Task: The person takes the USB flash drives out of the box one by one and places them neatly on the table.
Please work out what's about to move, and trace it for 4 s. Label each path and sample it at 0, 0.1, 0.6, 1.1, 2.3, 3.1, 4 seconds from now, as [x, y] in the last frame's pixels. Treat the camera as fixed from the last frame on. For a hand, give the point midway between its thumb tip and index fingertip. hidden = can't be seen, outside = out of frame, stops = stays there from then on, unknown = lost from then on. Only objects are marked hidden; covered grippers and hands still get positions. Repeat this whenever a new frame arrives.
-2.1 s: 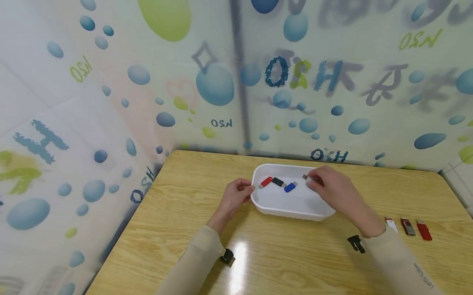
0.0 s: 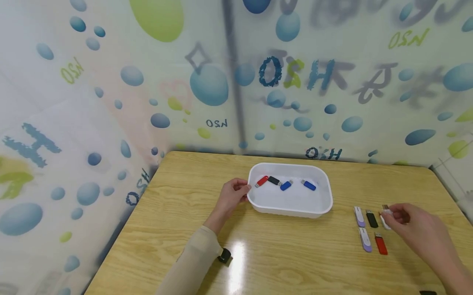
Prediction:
silver-white USB flash drive: [387, 211] [388, 212] [396, 227] [395, 238] [396, 244] stops
right hand: [384, 213] [386, 215] [394, 230] [392, 243] [396, 224] [327, 180] [300, 178]

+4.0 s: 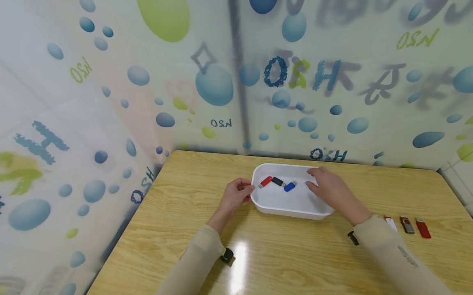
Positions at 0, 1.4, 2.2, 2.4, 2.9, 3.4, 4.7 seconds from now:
blue USB flash drive: hidden hidden [306, 181] [310, 181] [323, 181] [343, 187] [395, 208]
right hand: [304, 179] [303, 182] [303, 183] [304, 182] [315, 182] [335, 187] [391, 211]

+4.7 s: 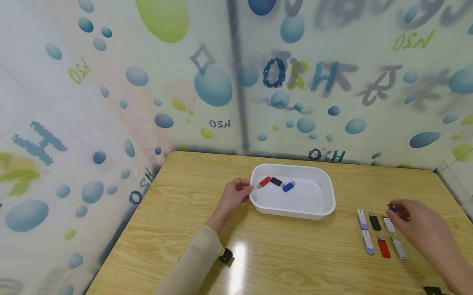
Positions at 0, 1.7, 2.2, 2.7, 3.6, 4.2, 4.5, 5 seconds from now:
blue USB flash drive: [392, 208] hidden hidden [415, 250] stops

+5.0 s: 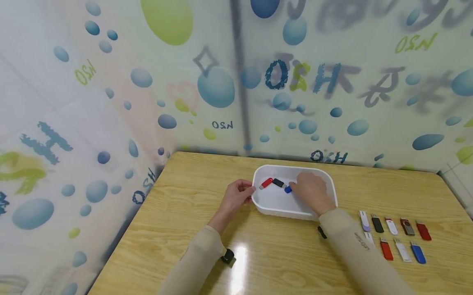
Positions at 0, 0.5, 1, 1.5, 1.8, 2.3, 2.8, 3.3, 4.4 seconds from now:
blue USB flash drive: [289, 189] [288, 190] [292, 187] [297, 184] [303, 183] [317, 186] [336, 192] [361, 199] [408, 213]
right hand: [291, 188] [289, 188] [291, 188] [293, 189] [297, 186] [312, 188] [330, 194] [354, 201] [404, 215]

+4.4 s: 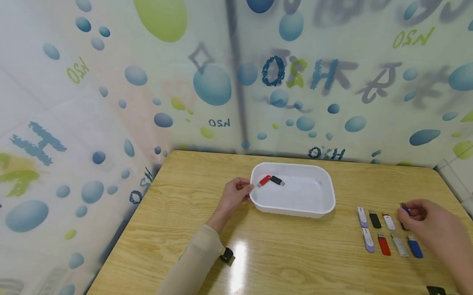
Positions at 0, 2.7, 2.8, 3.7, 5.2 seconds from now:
blue USB flash drive: [406, 209] [434, 251] stops

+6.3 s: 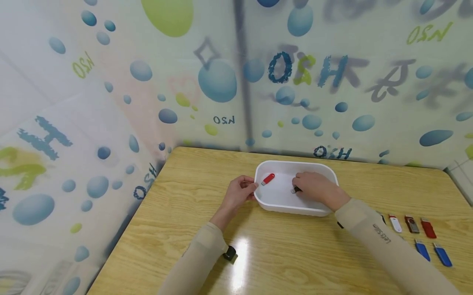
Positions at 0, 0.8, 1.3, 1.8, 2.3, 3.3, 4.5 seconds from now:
black USB flash drive: [296, 189] [304, 185] [321, 176] [351, 177] [363, 199] [353, 211] [352, 216]
right hand: [293, 193] [299, 189] [316, 181] [345, 181] [358, 202] [348, 217] [338, 184]

